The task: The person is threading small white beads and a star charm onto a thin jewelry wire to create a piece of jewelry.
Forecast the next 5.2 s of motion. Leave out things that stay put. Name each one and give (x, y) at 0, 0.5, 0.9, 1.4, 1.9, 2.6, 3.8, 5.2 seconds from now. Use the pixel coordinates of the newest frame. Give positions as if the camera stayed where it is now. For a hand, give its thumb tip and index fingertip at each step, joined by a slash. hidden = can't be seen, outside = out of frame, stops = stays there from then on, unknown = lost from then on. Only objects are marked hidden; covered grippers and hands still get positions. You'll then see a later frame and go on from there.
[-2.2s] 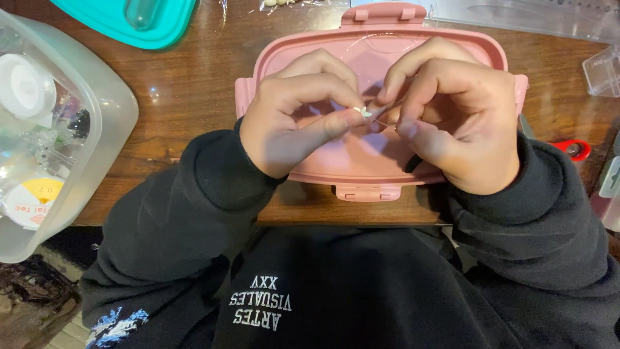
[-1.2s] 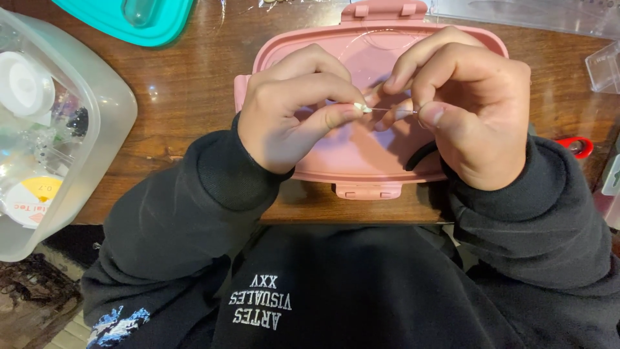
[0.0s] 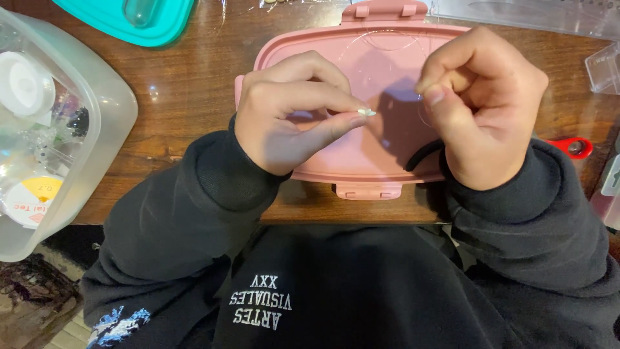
white star charm: (366, 112) (359, 108) (362, 112) (363, 112) (361, 107) (346, 93) (399, 122) (399, 122)
thin clear jewelry wire: (397, 99) (380, 110) (381, 110) (382, 108) (378, 112) (370, 94) (360, 123) (383, 110)
left hand: (368, 115)/(365, 113) (361, 110)/(358, 107) (365, 117)/(359, 111) (365, 119)/(359, 111) (363, 112)/(354, 109) (343, 92)/(330, 92) (296, 141)/(268, 148) (324, 90)/(309, 103)
right hand: (425, 81)/(425, 87) (390, 94)/(391, 103) (385, 99)/(386, 106) (377, 99)/(381, 106) (370, 103)/(376, 103) (390, 94)/(389, 88) outside/(615, 46) (554, 26)/(590, 41)

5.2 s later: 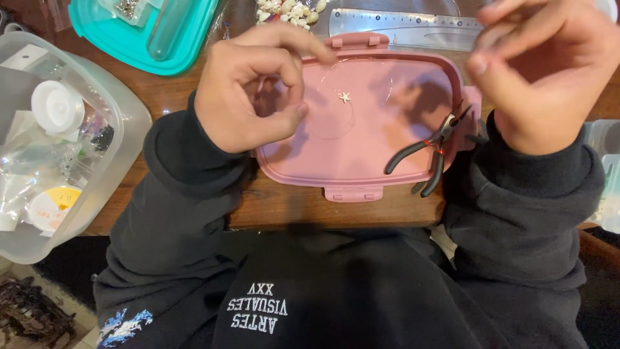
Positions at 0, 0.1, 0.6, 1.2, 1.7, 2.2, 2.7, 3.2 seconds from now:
thin clear jewelry wire: (351, 116) (345, 106) (348, 94) (345, 114) (355, 108) (346, 139) stops
left hand: (302, 101)/(290, 111) (300, 103)/(289, 112) (337, 90)/(337, 55) (349, 91)/(343, 89) (351, 95)/(347, 88) (353, 93)/(357, 93) (354, 93)/(353, 94) (359, 99)/(357, 95)
right hand: (473, 50)/(502, 59) (451, 83)/(482, 89) (368, 115)/(372, 64) (361, 95)/(368, 88) (370, 73)/(374, 67) (358, 80)/(361, 75) (354, 84)/(358, 79) (365, 74)/(364, 84)

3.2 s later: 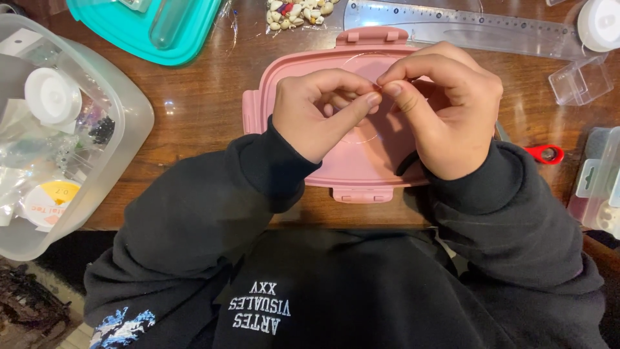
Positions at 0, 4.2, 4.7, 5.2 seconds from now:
thin clear jewelry wire: (362, 142) hidden hidden (362, 128)
left hand: (378, 99)/(375, 96) (396, 85)/(400, 84) (391, 77)/(389, 78) (375, 76)/(372, 85)

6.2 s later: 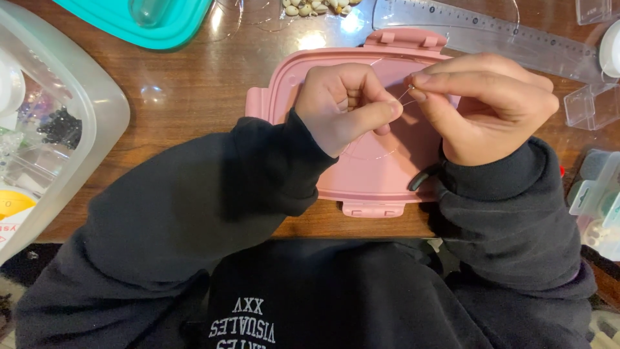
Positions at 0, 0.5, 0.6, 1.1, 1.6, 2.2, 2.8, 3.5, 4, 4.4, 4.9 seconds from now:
small silver bead: (411, 86) (412, 85) (412, 86) (411, 81) (404, 82) (430, 68) (427, 70) (420, 76) (406, 85) (406, 84) (361, 68)
left hand: (400, 108)/(386, 118) (400, 109)/(388, 119) (400, 108)/(388, 118) (400, 102)/(390, 112) (402, 89)/(399, 91) (398, 88)/(395, 95) (401, 90)/(396, 96) (402, 90)/(396, 96) (403, 92)/(396, 95) (401, 91)/(396, 95) (357, 71)/(345, 86)
right hand: (414, 78)/(422, 82) (415, 74)/(423, 80) (415, 76)/(422, 80) (417, 76)/(426, 78) (432, 64)/(444, 60) (425, 62)/(443, 65) (421, 66)/(441, 70) (426, 75)/(457, 57) (419, 84)/(436, 55) (427, 84)/(467, 29) (431, 53)/(426, 53)

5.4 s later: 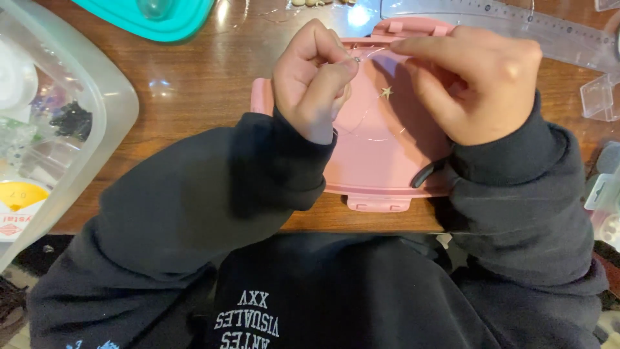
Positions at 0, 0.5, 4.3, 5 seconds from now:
thin clear jewelry wire: (376, 139) (365, 138) (360, 147) (381, 145)
left hand: (347, 64)/(335, 76) (347, 60)/(336, 75) (383, 65)/(375, 74) (399, 80)/(387, 90)
right hand: (425, 61)/(395, 44) (378, 72)/(356, 43) outside (418, 59)/(438, 21)

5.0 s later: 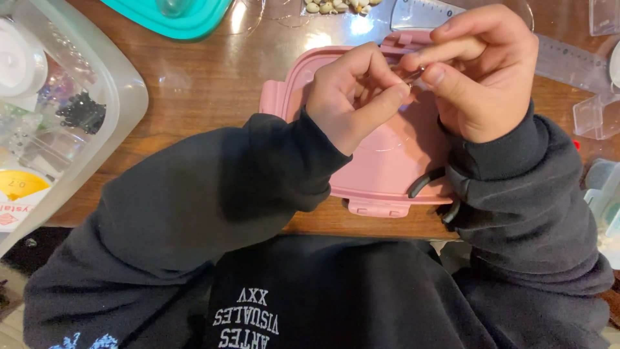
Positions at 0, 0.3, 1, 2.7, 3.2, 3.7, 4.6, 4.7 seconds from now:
white star charm: (393, 115) (393, 115) (393, 115) (393, 115) (393, 115) (393, 115) (383, 131) (385, 129)
thin clear jewelry wire: (386, 149) (383, 149) (385, 150) (452, 143) (460, 128) (416, 150) (397, 67) (397, 67)
small silver bead: (421, 69) (418, 71) (408, 74) (435, 128) (435, 128) (435, 128) hidden hidden
left hand: (406, 88)/(394, 96) (405, 86)/(390, 96) (409, 82)/(394, 94) (372, 108)/(378, 100) (342, 98)/(343, 78) (379, 80)/(388, 90) (352, 100)/(349, 120) (357, 100)/(349, 121)
right hand: (424, 69)/(444, 34) (421, 71)/(436, 37) (425, 61)/(430, 47) unknown

